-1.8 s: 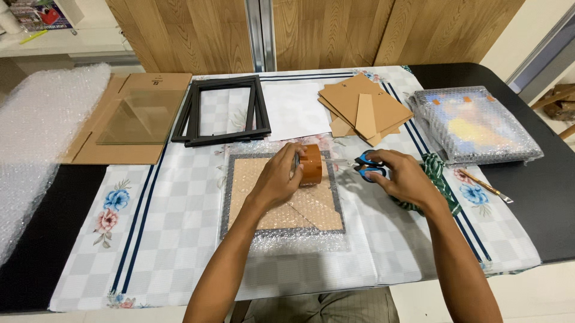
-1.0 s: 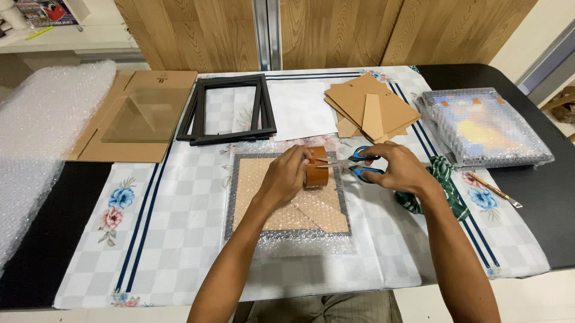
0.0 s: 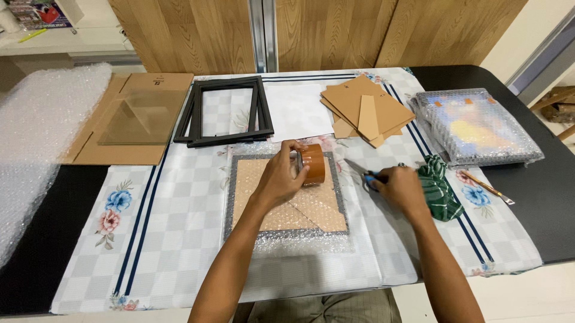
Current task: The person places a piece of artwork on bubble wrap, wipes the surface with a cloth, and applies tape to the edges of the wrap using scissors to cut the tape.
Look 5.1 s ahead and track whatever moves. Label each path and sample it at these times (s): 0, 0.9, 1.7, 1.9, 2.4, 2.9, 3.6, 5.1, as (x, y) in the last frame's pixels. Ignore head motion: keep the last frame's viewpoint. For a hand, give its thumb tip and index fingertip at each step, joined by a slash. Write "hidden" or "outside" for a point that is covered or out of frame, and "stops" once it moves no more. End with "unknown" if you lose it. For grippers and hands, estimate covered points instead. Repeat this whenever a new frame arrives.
brown packing tape roll: (311, 164) (371, 147) (372, 155) stops
small piece of brown tape: hidden (298, 157) (314, 175) (308, 196) (302, 215) (296, 235) (286, 238) hidden
left hand: (308, 172)/(299, 153) (291, 167)/(297, 155) (296, 178)/(298, 157) (295, 219)/(297, 212) (287, 263)/(281, 254) (289, 256)/(288, 247) (286, 236)/(283, 236) (286, 230)/(288, 229)
right hand: (373, 187)/(376, 181) (360, 158)/(361, 153) (316, 174)/(317, 173) (313, 196)/(310, 196) (300, 266)/(299, 244) (302, 249)/(301, 234) (294, 239)/(294, 237) (290, 239)/(289, 233)

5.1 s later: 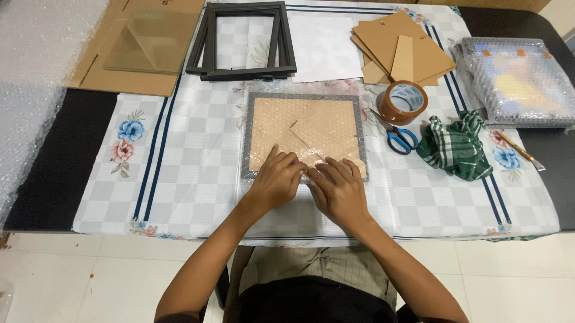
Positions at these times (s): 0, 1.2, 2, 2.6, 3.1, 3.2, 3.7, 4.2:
brown packing tape roll: (402, 102) (376, 88) (344, 104) (343, 103) (346, 111) stops
left hand: (302, 172)/(304, 172) (345, 125)/(346, 113) (345, 118)/(346, 97) (345, 119)/(327, 92) (351, 134)/(339, 111) stops
right hand: (308, 181)/(307, 175) (380, 105)/(383, 95) (349, 126)/(352, 120) (349, 124)/(349, 117) (360, 117)/(361, 114) (360, 119)/(358, 116) (361, 123)/(354, 127) (359, 123)/(353, 121)

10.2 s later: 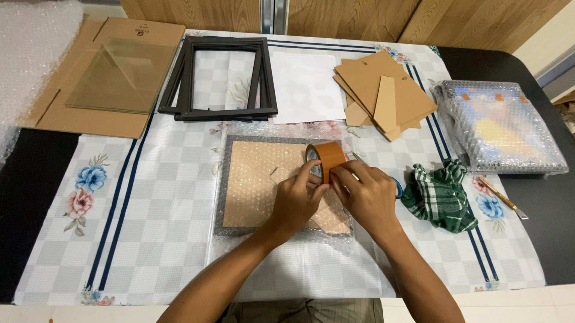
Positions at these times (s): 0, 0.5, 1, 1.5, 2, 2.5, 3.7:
left hand: (328, 184)/(320, 162) (330, 186)/(323, 163) (323, 188)/(322, 162) (329, 186)/(323, 161) (328, 187)/(323, 162) (323, 191)/(324, 164) (323, 174)/(324, 174)
right hand: (336, 172)/(336, 175) (335, 174)/(331, 177) (336, 173)/(327, 179) (333, 178)/(326, 177) (330, 180)/(328, 175) (330, 176)/(330, 180) (331, 178)/(336, 153)

